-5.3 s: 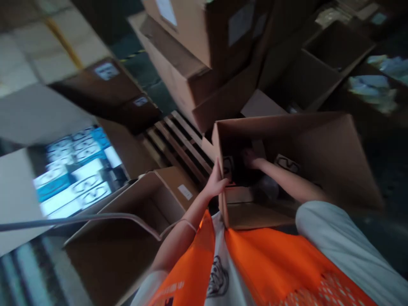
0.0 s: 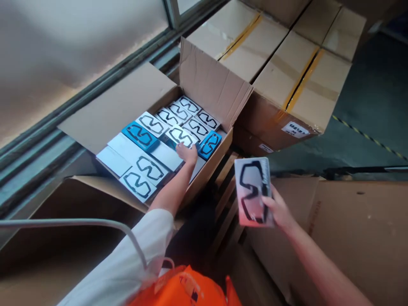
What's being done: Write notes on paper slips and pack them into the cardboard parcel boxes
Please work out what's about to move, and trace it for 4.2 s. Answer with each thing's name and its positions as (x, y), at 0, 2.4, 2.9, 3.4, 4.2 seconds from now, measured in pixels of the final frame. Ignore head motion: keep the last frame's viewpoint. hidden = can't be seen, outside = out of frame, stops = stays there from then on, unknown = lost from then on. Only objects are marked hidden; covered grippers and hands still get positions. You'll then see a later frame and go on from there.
small goggles product box: (183, 137) hidden hidden (175, 143) (175, 143)
small goggles product box: (254, 192) hidden hidden (188, 133) (188, 133)
small goggles product box: hidden hidden hidden (166, 182) (178, 180)

